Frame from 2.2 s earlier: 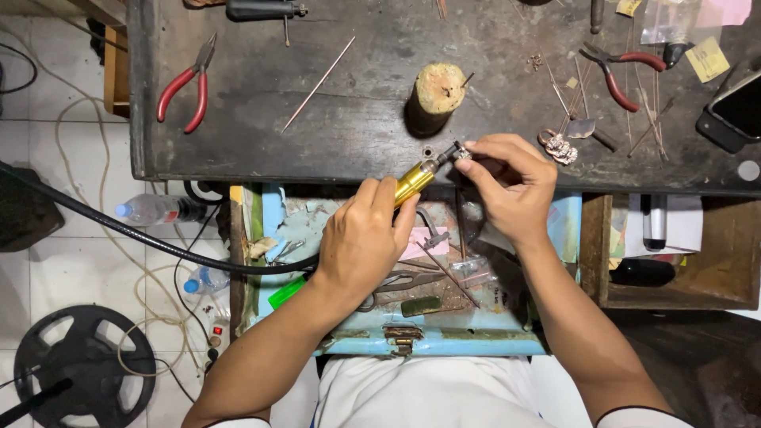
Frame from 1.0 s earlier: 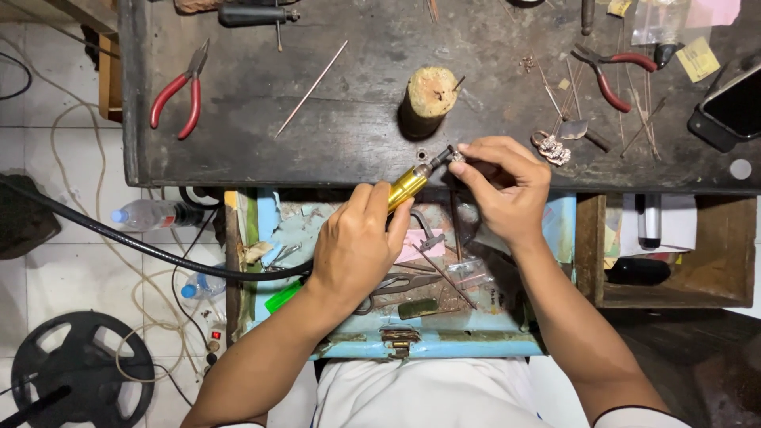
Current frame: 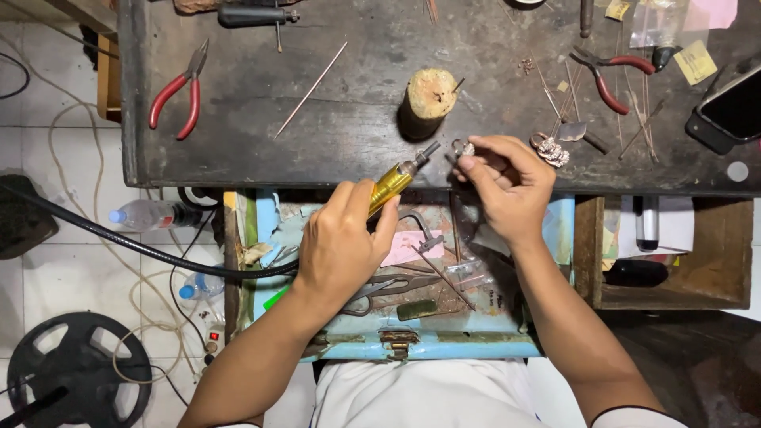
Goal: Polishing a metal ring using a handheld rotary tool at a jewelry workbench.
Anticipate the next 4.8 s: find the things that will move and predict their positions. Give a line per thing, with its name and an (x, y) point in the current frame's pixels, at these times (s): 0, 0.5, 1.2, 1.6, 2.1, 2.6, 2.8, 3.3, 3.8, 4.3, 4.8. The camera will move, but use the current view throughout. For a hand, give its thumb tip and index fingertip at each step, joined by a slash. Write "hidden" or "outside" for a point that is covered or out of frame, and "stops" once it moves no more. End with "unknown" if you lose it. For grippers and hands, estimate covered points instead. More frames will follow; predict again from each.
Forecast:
ornate metal ring: (464, 149) (464, 150) (463, 149) (457, 152) (453, 159) (454, 157) stops
right hand: (471, 156)/(477, 138) (461, 156)/(471, 140) (458, 161)/(482, 132) (452, 160)/(468, 145) (448, 165)/(463, 153) (449, 163)/(464, 149) (458, 164)/(472, 148) stops

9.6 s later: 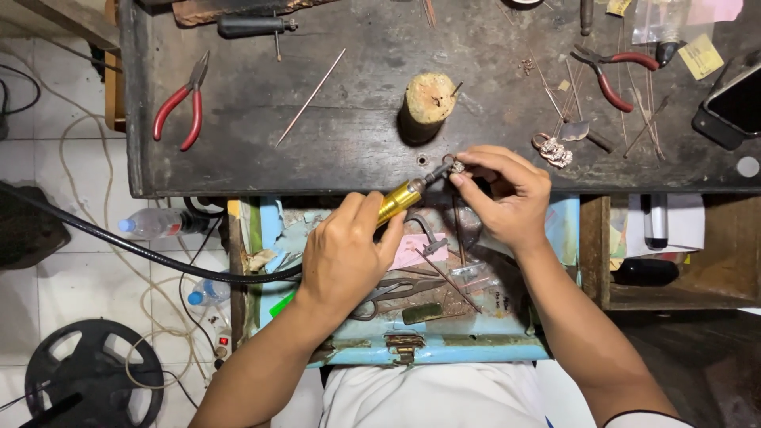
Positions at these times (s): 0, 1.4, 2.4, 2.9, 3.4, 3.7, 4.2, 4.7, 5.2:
gold rotary tool handpiece: (401, 199) (385, 192) (403, 207) (400, 206) (393, 202) (402, 205) (400, 206) (402, 209) (393, 206)
left hand: (399, 215)/(382, 206) (387, 208)/(368, 198) (407, 219)/(389, 207) (403, 217)/(384, 208) (395, 213)/(379, 205) (403, 217)/(385, 208) (401, 217)/(383, 210) (403, 222)/(385, 214) (394, 216)/(376, 209)

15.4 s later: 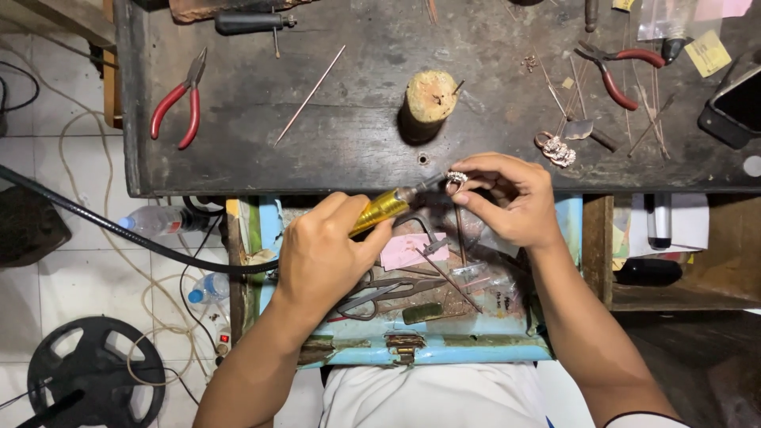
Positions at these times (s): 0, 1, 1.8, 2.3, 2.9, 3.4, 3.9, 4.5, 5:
gold rotary tool handpiece: (384, 207) (396, 200) stops
ornate metal ring: (457, 180) (465, 167) (459, 173) stops
left hand: (388, 218)/(368, 214) (401, 217)/(380, 203) stops
right hand: (453, 194)/(458, 167) (462, 174)/(474, 155) (453, 178)/(468, 176) stops

